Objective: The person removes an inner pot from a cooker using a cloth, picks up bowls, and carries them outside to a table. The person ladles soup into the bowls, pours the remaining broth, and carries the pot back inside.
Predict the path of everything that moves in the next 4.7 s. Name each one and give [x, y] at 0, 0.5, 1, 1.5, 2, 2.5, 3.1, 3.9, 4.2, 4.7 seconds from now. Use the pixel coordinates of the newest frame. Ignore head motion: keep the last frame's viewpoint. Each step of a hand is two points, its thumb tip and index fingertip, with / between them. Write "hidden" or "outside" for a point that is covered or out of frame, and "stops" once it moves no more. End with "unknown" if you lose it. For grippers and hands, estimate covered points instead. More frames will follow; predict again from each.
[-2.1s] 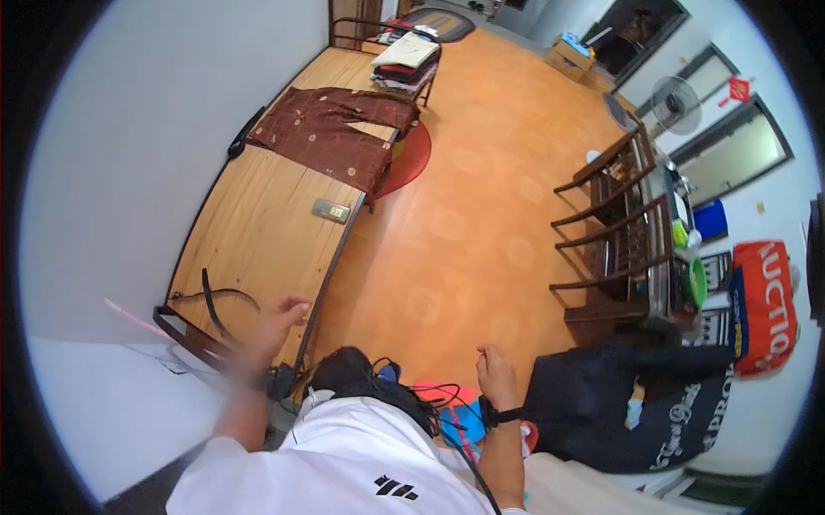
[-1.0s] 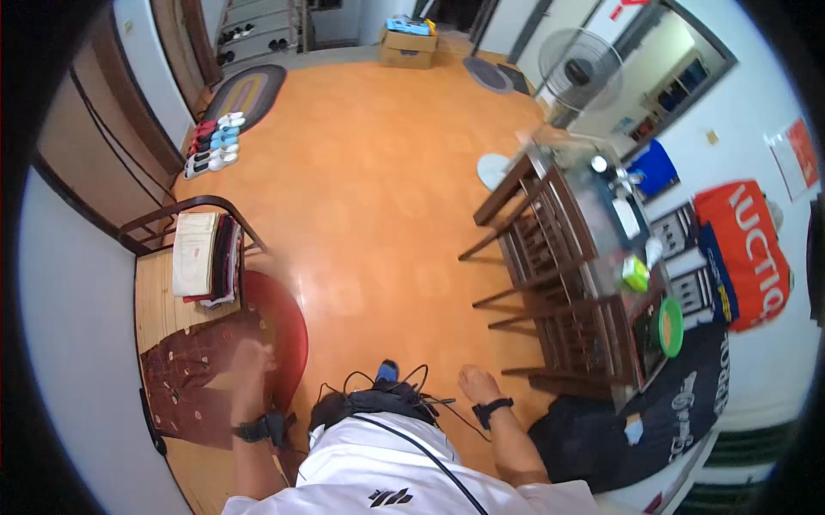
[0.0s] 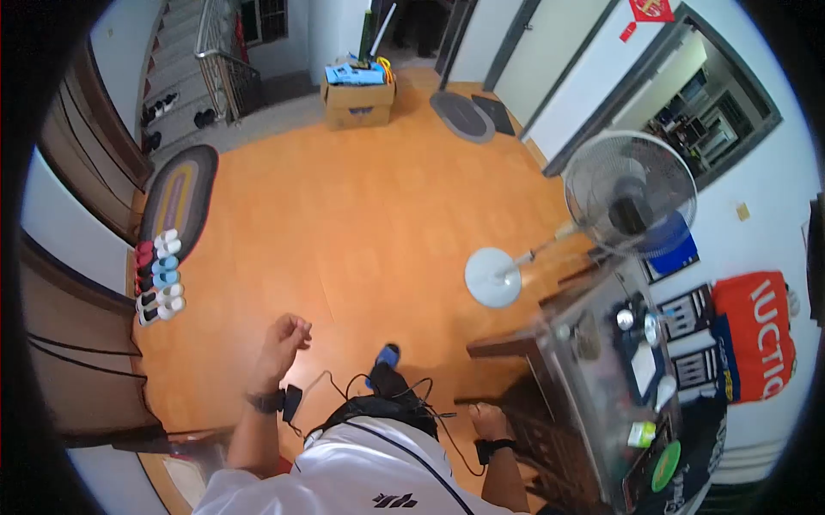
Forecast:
left hand: [306, 324]/[306, 330] [341, 154]/[344, 168] [470, 74]/[467, 79] [507, 64]/[504, 68] [576, 90]/[573, 92] [620, 115]/[618, 117] [644, 129]/[643, 130] [668, 141]/[666, 143] [670, 146]/[669, 148] [690, 160]/[688, 161]
right hand: [472, 413]/[477, 412] [488, 209]/[492, 210] [515, 195]/[517, 200] [558, 146]/[559, 150] [585, 173]/[585, 178] [602, 187]/[602, 192] [652, 176]/[653, 179] [677, 181]/[677, 182] [683, 182]/[683, 184] [682, 205]/[682, 207]

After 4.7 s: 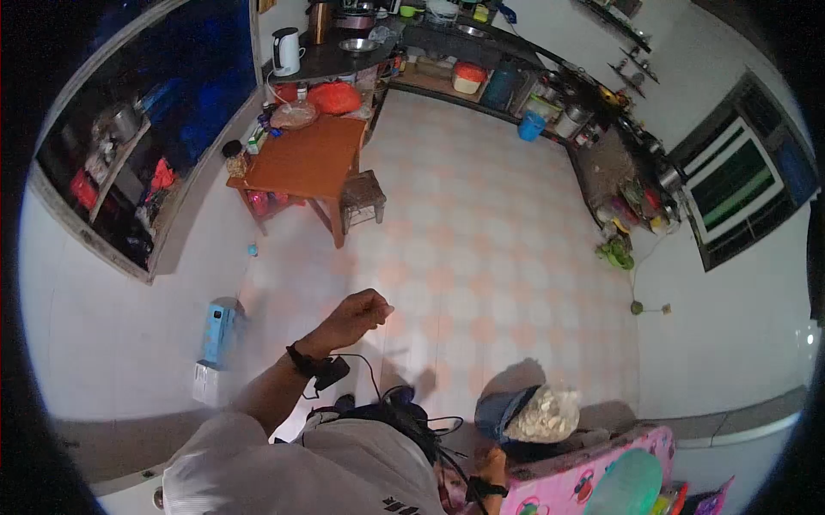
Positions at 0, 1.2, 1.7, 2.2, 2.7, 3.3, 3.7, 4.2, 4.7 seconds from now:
left hand: [387, 314]/[384, 317] [451, 157]/[457, 162] [491, 113]/[491, 116] [496, 87]/[495, 91] [518, 64]/[514, 70] [509, 60]/[508, 63] [506, 26]/[507, 30] [505, 9]/[503, 11] [517, 16]/[516, 17]
right hand: [474, 456]/[478, 453] [522, 201]/[519, 201] [517, 141]/[513, 151] [527, 111]/[524, 113] [536, 109]/[536, 111] [537, 92]/[538, 94] [544, 92]/[543, 92] [531, 82]/[531, 83] [531, 80]/[532, 82]

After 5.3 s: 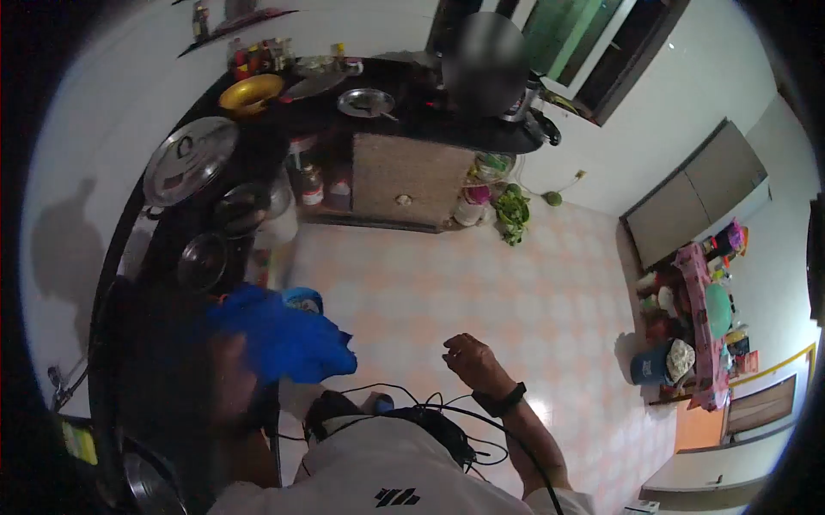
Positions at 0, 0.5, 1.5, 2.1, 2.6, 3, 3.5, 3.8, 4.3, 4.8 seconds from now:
blue cloth: [284, 337] [448, 198] [508, 75] [484, 79] [480, 83] [487, 77] [486, 78] [493, 72] [514, 48] [580, 96]
dark inner cooker pot: hidden hidden [542, 64] [521, 70] [514, 74] [519, 69] [520, 67] [522, 64] [544, 51] [606, 113]
metal ladle with black handle: hidden hidden hidden hidden hidden hidden hidden [532, 73] [555, 54] [610, 125]
left hand: [247, 341]/[244, 325] [427, 177]/[431, 176] [511, 49]/[501, 50] [494, 63]/[486, 61] [490, 65]/[482, 65] [496, 60]/[491, 61] [497, 61]/[486, 58] [501, 54]/[497, 55] [528, 33]/[522, 28] [601, 87]/[601, 85]
right hand: [448, 357]/[450, 346] [507, 321]/[512, 317] [584, 207]/[585, 205] [581, 180]/[582, 179] [556, 95]/[555, 97] [543, 79]/[542, 82] [545, 76]/[541, 76] [545, 78]/[543, 78] [569, 67]/[568, 67] [627, 138]/[623, 140]

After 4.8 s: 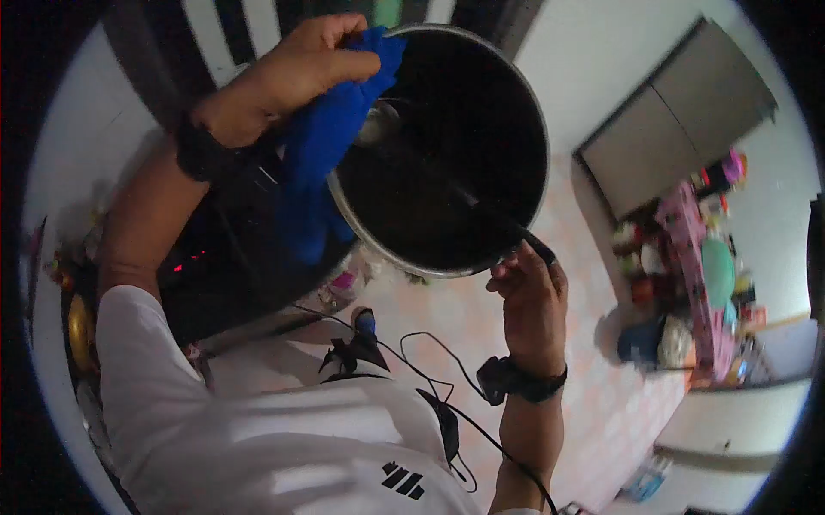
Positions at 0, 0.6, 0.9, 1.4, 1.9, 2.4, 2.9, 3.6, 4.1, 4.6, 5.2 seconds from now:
blue cloth: [325, 139] [548, 274] [595, 312] [632, 432] outside outside hidden hidden hidden hidden hidden
dark inner cooker pot: [438, 152] [555, 311] [575, 346] [593, 444] outside outside outside hidden outside outside hidden
metal ladle with black handle: [462, 196] [565, 355] [561, 393] [541, 505] outside outside hidden hidden hidden hidden hidden
left hand: [373, 65]/[384, 49] [586, 272]/[586, 263] [615, 317]/[621, 314] [654, 448]/[668, 444] outside outside unknown
right hand: [529, 247]/[517, 244] [576, 387]/[564, 386] [551, 427]/[540, 426] outside outside outside unknown

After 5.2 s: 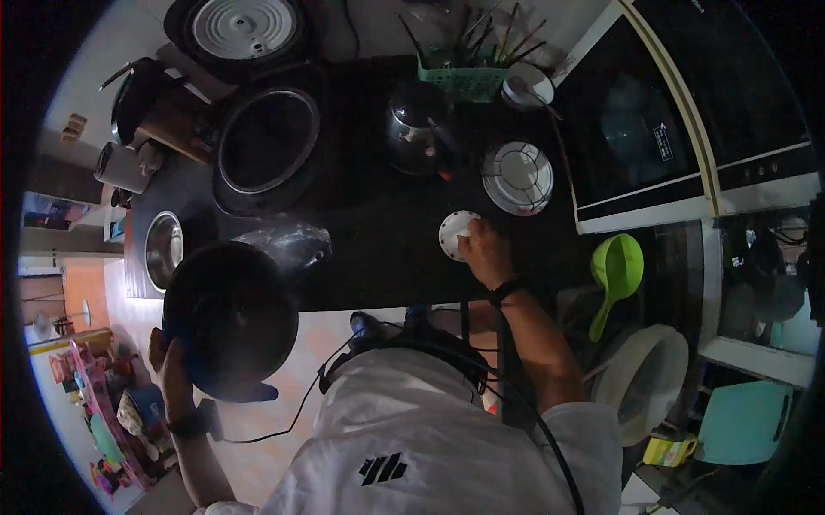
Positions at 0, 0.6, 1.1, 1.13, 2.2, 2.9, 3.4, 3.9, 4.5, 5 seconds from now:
dark inner cooker pot: [232, 317] [232, 309] [228, 309] [228, 309] [228, 310] [230, 310] [228, 306] [226, 306] [225, 306] [231, 299]
metal ladle with black handle: hidden hidden hidden hidden [279, 274] [283, 266] [284, 263] hidden hidden [282, 256]
round wire steamer rack: [518, 176] [518, 175] [542, 241] [543, 243] [535, 246] stops
small metal spoon: hidden hidden hidden hidden hidden hidden [510, 39] [572, 165] [559, 186] hidden
right hand: [463, 239]/[472, 229] [498, 190]/[511, 176] [521, 253]/[537, 238] [521, 260]/[536, 245] [479, 93]/[486, 93] [485, 58]/[485, 57] [517, 34]/[518, 41] [607, 115]/[593, 125] [553, 154]/[556, 163] [549, 182]/[549, 190]

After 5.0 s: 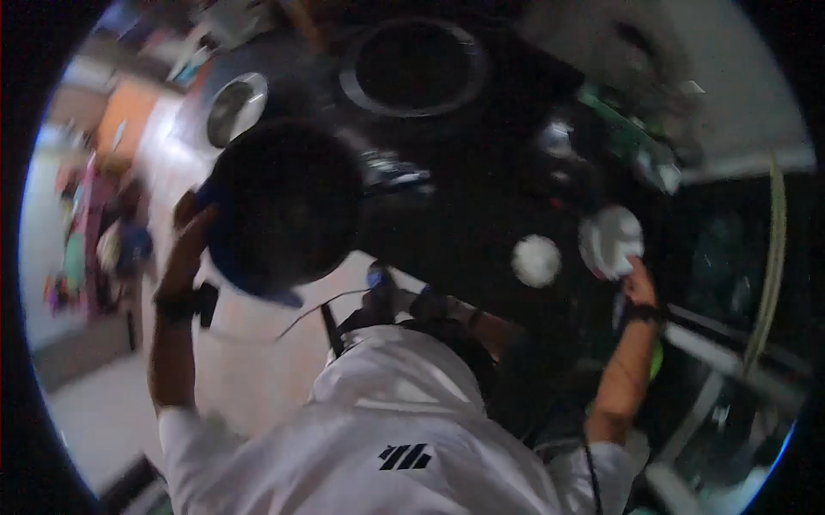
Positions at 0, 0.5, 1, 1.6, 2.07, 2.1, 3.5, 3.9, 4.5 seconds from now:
blue cloth: [229, 268] [236, 263] [167, 313] [165, 316] [155, 299] [155, 298] [123, 114] [123, 88] [124, 68]
dark inner cooker pot: [285, 206] [281, 207] [200, 270] [170, 281] [157, 271] [156, 270] [129, 100] [130, 76] [130, 59]
metal ladle with black handle: [363, 191] [348, 197] [256, 254] [188, 261] [167, 242] [165, 241] [136, 89] [137, 66] [136, 51]
plain white bowl: [612, 241] [616, 228] [533, 265] [306, 212] [230, 150] [225, 147] [188, 57] [180, 45] [167, 38]
left hand: [209, 208]/[211, 190] [224, 217]/[227, 192] [149, 291]/[149, 270] [153, 302]/[151, 304] [147, 296]/[145, 296] [145, 296]/[143, 295] [120, 113]/[118, 114] [123, 85]/[121, 87] [124, 68]/[122, 69]
right hand: [629, 258]/[623, 263] [626, 246]/[626, 250] [539, 300]/[547, 290] [300, 218]/[307, 212] [219, 144]/[224, 143] [215, 142]/[220, 142] [183, 53]/[186, 53] [174, 42]/[177, 42] [163, 33]/[165, 33]

